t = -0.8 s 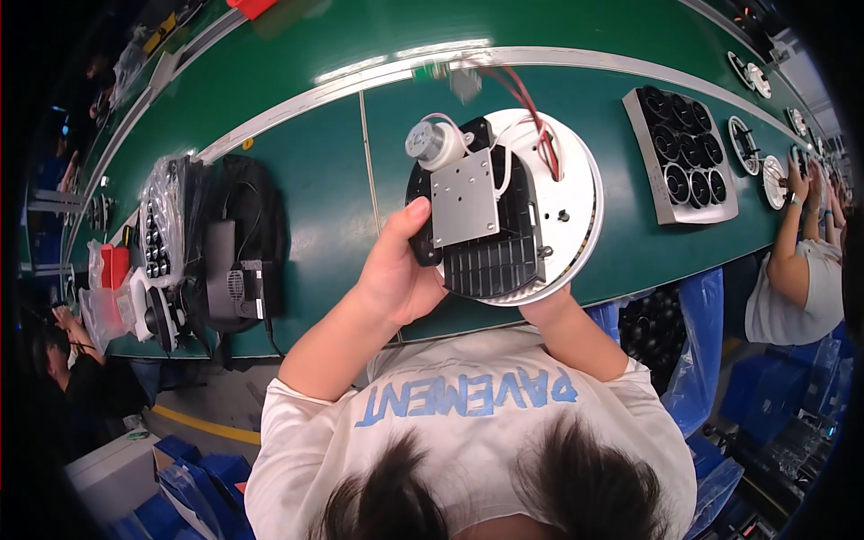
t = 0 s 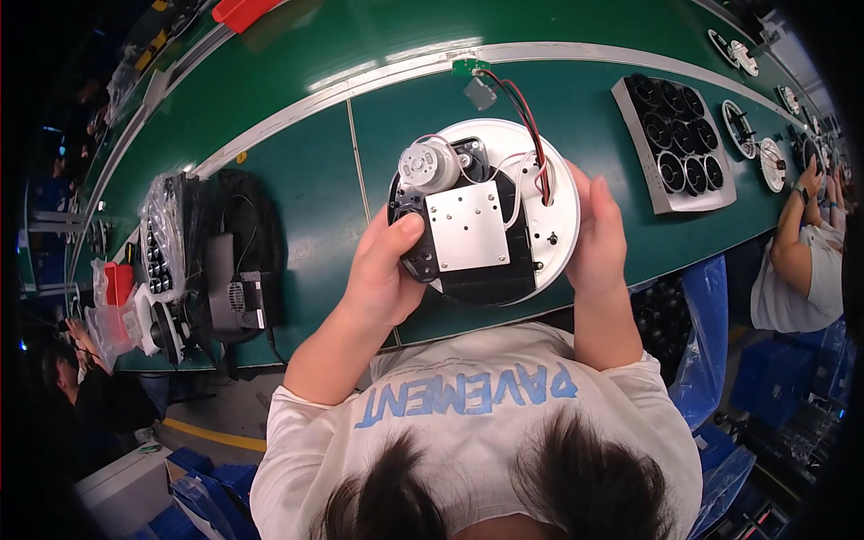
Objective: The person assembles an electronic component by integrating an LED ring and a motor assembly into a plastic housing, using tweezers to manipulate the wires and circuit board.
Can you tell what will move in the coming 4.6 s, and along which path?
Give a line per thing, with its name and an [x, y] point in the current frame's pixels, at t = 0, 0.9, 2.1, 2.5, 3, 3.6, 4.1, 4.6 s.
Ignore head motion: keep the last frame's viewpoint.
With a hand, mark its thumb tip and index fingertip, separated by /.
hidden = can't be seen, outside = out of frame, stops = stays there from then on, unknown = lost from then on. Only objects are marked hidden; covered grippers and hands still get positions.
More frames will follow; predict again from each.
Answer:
round white and black housing with motor and wires: [485, 212] [468, 221] [369, 19] [304, 73] stops
left hand: [415, 219]/[451, 186] [462, 282]/[421, 198] [345, 42]/[333, 11] [426, 88]/[412, 47] [541, 211]/[563, 185] [546, 216]/[565, 192] stops
right hand: [576, 182]/[529, 154] [541, 219]/[523, 179] [615, 330]/[609, 318] [634, 347]/[660, 333] [630, 335]/[653, 328] stops

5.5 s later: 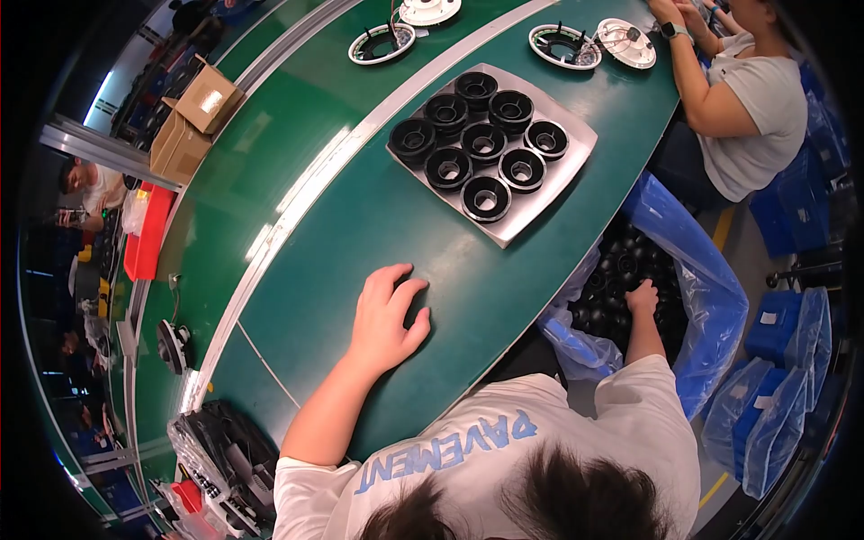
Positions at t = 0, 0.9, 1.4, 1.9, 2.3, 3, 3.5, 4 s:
black round plastic cup part: hidden hidden hidden [636, 293] [642, 296] [644, 275] [637, 270] [641, 294]
right hand: [626, 297]/[644, 283] [624, 294]/[636, 286] [624, 292]/[636, 286] [628, 293]/[638, 288] [649, 286]/[649, 284] [666, 269]/[651, 266] [650, 264]/[641, 251] [653, 287]/[645, 280]

